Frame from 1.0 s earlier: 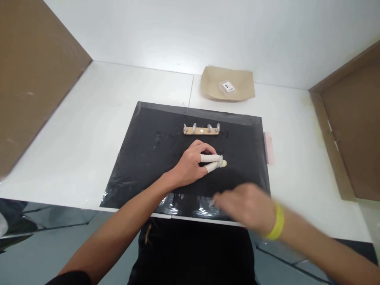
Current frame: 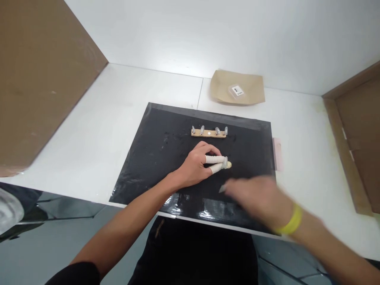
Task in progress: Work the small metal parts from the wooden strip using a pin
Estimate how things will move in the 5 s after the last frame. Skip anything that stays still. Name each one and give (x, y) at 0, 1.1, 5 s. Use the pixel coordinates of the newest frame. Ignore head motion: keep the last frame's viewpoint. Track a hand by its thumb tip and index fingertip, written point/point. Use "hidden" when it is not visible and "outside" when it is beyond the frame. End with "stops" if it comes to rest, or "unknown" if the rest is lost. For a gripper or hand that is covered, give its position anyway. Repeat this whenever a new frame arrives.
thin white-tipped pin: hidden (233, 184) (220, 214)

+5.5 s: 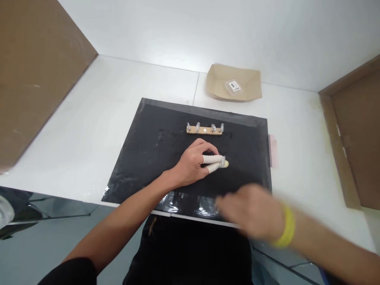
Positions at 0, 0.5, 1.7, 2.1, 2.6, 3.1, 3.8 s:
small metal stand with grey nail tip: (224, 162) (224, 162) (207, 127) stops
small metal stand with grey nail tip: (213, 128) (213, 128) (213, 128) (213, 128) (213, 128) (213, 130) (217, 164)
left hand: (219, 161)/(221, 161) (219, 162)/(221, 161) (201, 129)/(202, 132) (201, 130)/(204, 128) (215, 137)/(210, 126) (208, 130)/(211, 130) (216, 160)/(214, 161)

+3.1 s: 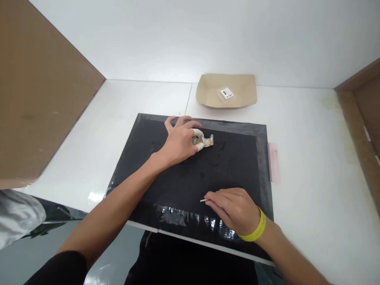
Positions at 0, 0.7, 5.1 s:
small metal stand with grey nail tip: (204, 142) (203, 179) (208, 190)
left hand: (199, 142)/(201, 142) (202, 176)/(200, 176) (206, 193)/(208, 195)

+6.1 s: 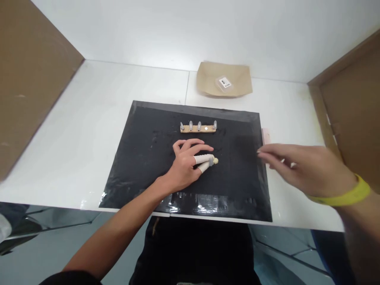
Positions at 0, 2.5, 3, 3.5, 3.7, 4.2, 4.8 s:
thin white-tipped pin: (259, 152) hidden (228, 174) (235, 165) (237, 162) (225, 164) (230, 159)
small metal stand with grey nail tip: (213, 161) (215, 167) (217, 170) (216, 169) (215, 166) (212, 159) (211, 161)
left hand: (209, 160)/(213, 161) (213, 167)/(217, 169) (213, 169)/(216, 173) (214, 170)/(218, 169) (214, 167)/(216, 166) (212, 159)/(211, 158) (207, 160)/(210, 160)

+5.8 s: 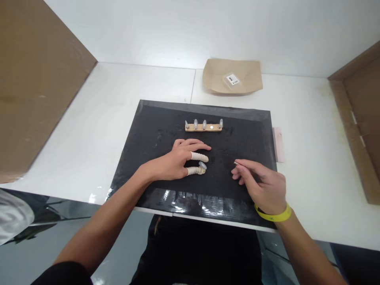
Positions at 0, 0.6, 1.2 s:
right hand: (239, 167)/(234, 161) (236, 170)/(231, 164) (233, 171)/(228, 166)

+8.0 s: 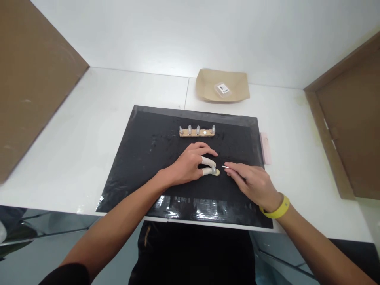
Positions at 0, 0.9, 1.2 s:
thin white-tipped pin: (226, 167) (222, 177) (220, 182)
right hand: (228, 170)/(224, 166) (252, 151)/(254, 140) (242, 153)/(247, 137)

